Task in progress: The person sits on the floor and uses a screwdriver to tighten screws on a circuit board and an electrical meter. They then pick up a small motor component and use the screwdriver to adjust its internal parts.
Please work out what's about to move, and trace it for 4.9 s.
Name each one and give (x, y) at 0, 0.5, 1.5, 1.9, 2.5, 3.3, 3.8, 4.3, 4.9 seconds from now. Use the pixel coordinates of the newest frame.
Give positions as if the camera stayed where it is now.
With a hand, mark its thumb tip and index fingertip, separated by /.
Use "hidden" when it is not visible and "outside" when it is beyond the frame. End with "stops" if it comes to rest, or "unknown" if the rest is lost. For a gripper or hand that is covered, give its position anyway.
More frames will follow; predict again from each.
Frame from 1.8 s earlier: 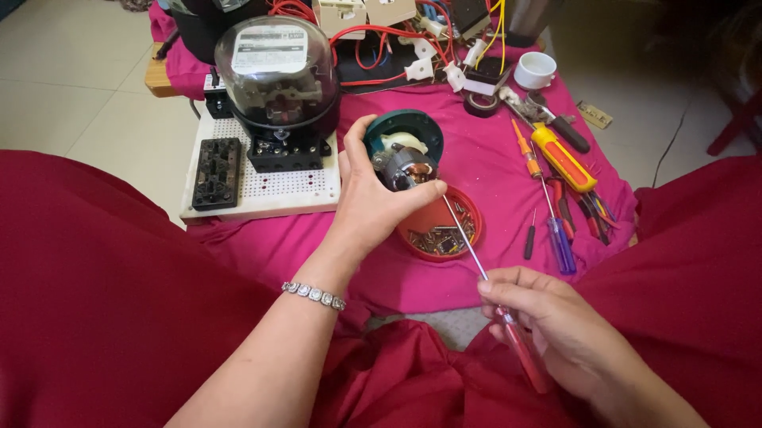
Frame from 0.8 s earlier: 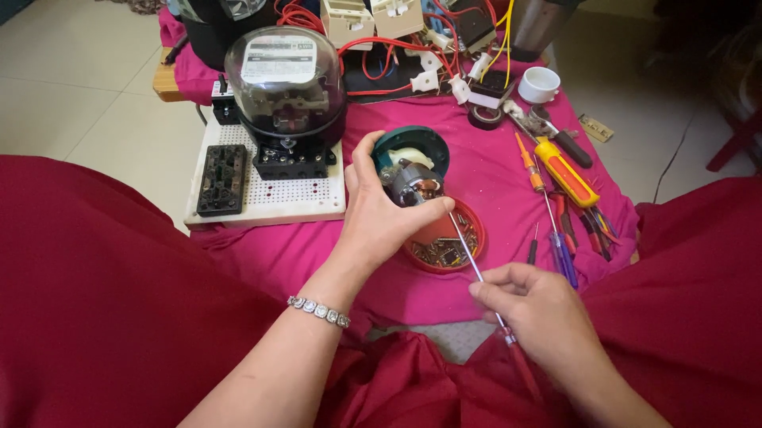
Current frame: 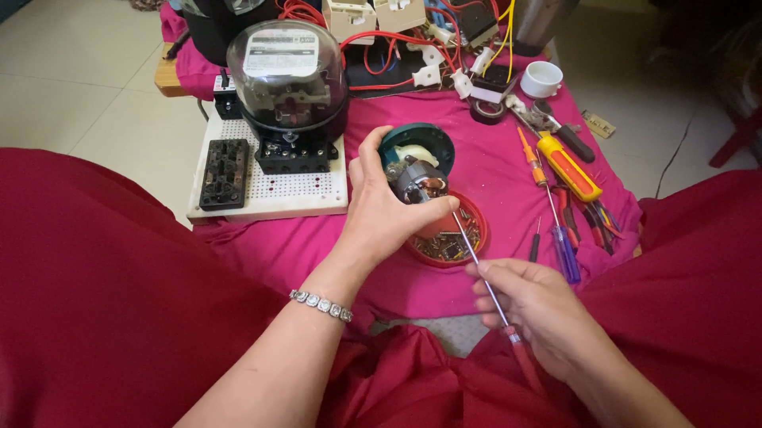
long red-handled screwdriver: (495, 302) (494, 302) (472, 228) (471, 228) (469, 236) (479, 235) (476, 241) (475, 244) (479, 235)
left hand: (449, 205)/(385, 130) (451, 206)/(387, 129) (440, 198)/(370, 125) (444, 207)/(379, 125) (443, 212)/(383, 127) (446, 221)/(391, 129) stops
right hand: (487, 267)/(467, 275) (479, 264)/(466, 262) (449, 182)/(445, 196) (446, 191)/(439, 196) (444, 194)/(435, 203) (454, 201)/(449, 207) (449, 201)/(444, 212) (449, 203)/(439, 212) (454, 210)/(451, 213)

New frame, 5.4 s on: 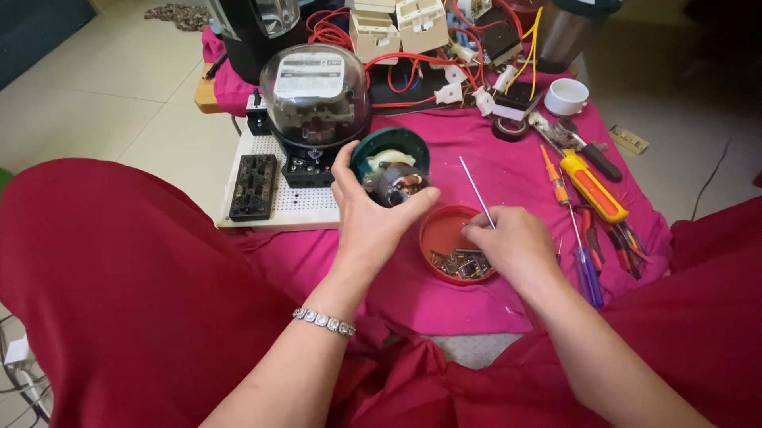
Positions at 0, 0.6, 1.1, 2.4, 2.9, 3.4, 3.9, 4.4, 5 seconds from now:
small motor with round teal base: (392, 170) (394, 166) (402, 168) (443, 186) (454, 218) (457, 230) (402, 180) (394, 171) (400, 162)
long red-handled screwdriver: (500, 241) (511, 228) (517, 220) (499, 233) (513, 227) (519, 222) (517, 237) (517, 240) (502, 260)
left hand: (437, 192)/(353, 139) (424, 161)/(353, 146) (382, 144)/(355, 158) (450, 176)/(401, 157) (481, 250)/(435, 161) (491, 243)/(450, 179) (404, 144)/(363, 168) (392, 153)/(360, 156) (421, 166)/(365, 144)
right hand: (469, 235)/(472, 232) (493, 216)/(493, 200) (507, 192)/(502, 177) (484, 202)/(477, 194) (491, 202)/(486, 199) (487, 197)/(485, 196) (512, 204)/(494, 200) (525, 262)/(507, 228) (516, 280)/(496, 247)

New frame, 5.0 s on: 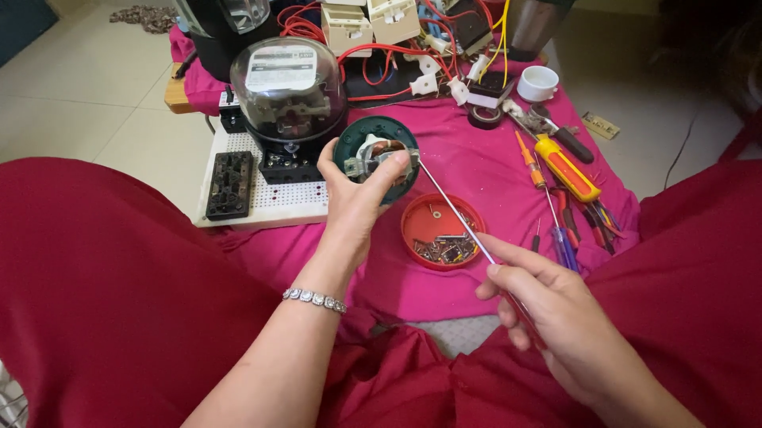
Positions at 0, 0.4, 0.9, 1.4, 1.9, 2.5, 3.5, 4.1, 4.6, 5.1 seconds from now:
small motor with round teal base: (377, 158) (384, 153) (388, 157) (393, 165) stops
long red-handled screwdriver: (483, 251) (492, 256) (489, 271) (493, 260) (486, 272) (499, 274) (499, 277) (494, 275) (496, 272) (502, 276)
left hand: (398, 161)/(342, 141) (416, 178)/(343, 131) (422, 184)/(350, 129) (428, 193)/(356, 137) (426, 191)/(355, 133) (427, 199)/(357, 135) stops
right hand: (497, 270)/(477, 239) (523, 256)/(503, 262) (488, 286)/(480, 254) (494, 290)/(489, 247) (496, 277)/(461, 256) (514, 267)/(512, 292) (494, 287)/(478, 252) (490, 285)/(475, 256) (496, 283)/(487, 249) (499, 294)/(487, 251)

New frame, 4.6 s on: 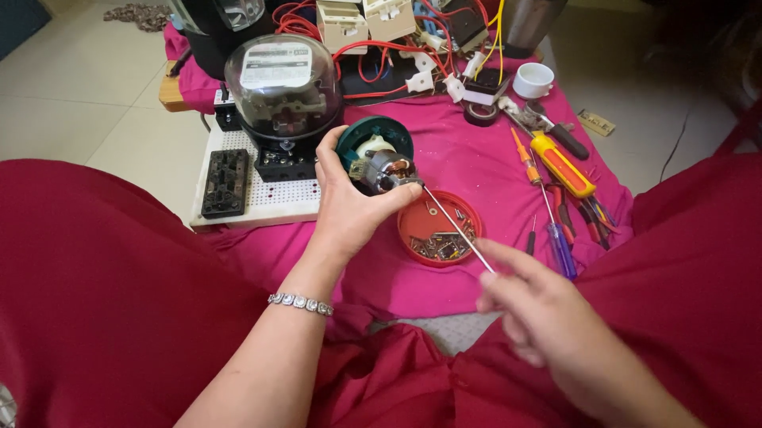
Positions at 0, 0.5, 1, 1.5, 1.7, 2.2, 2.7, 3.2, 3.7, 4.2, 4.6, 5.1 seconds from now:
long red-handled screwdriver: (489, 269) (495, 272) (493, 265) (498, 270) (494, 276) (490, 276) (495, 271) (497, 272) (502, 268) stops
right hand: (489, 279)/(480, 245) (492, 290)/(480, 248) (499, 295)/(487, 245) (502, 297)/(493, 255) (504, 282)/(476, 266) (487, 308)/(483, 266) (499, 304)/(497, 267) (504, 307)/(491, 261) (504, 298)/(499, 260) (502, 290)/(502, 263) (513, 283)/(500, 265) (529, 280)/(503, 266)

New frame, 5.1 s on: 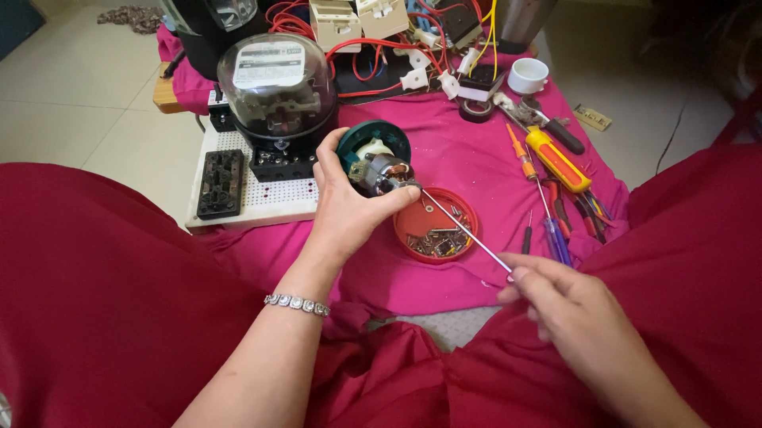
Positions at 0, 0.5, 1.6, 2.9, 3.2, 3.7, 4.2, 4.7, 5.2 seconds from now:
right hand: (525, 277)/(500, 263) (506, 297)/(498, 257) (501, 296)/(498, 265) (511, 273)/(491, 247) (513, 274)/(489, 249) (519, 271)/(489, 248) (506, 293)/(498, 257) (520, 270)/(496, 268) (514, 278)/(491, 289)

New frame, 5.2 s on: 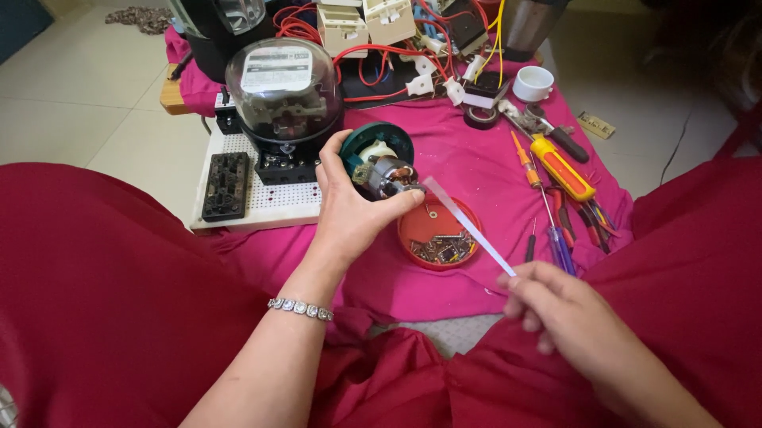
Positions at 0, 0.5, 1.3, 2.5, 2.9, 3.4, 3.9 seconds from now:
small motor with round teal base: (381, 164) (394, 162) (398, 174) (361, 159) (368, 171) (384, 178) (417, 172)
long red-handled screwdriver: (505, 266) (457, 183) (452, 194) (462, 193) (507, 188) hidden hidden
left hand: (414, 196)/(344, 136) (427, 201)/(356, 131) (428, 215)/(364, 138) (407, 179)/(324, 129) (372, 146)/(333, 151) (407, 163)/(349, 152) (408, 152)/(366, 124)
right hand: (520, 284)/(496, 294) (443, 174)/(437, 193) (434, 189)/(428, 202) (448, 211)/(451, 219) (508, 203)/(506, 190) (392, 223)/(412, 139) (415, 209)/(430, 152)

